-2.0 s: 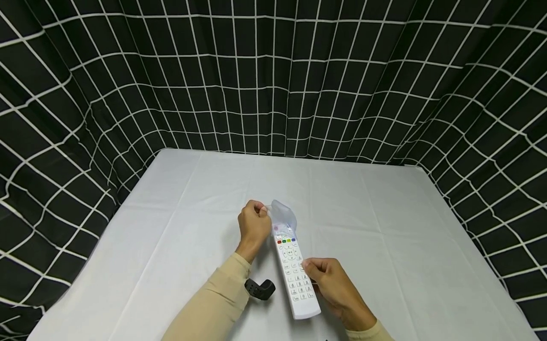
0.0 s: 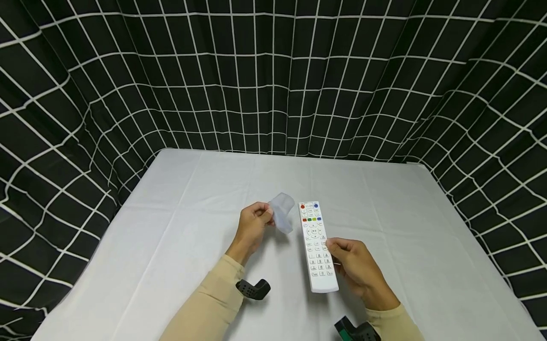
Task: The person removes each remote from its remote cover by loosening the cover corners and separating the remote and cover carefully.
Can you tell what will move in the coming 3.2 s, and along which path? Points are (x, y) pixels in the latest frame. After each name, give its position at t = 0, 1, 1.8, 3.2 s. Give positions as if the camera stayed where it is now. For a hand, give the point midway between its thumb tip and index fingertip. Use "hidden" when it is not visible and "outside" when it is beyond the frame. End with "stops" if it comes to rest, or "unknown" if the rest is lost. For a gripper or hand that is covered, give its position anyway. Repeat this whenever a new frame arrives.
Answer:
white remote control: (316, 245) (326, 231) stops
translucent silicone remote cover: (282, 211) (288, 217) (288, 221) (283, 229)
left hand: (278, 211) (283, 217) (283, 221) (275, 231)
right hand: (328, 243) (338, 230) stops

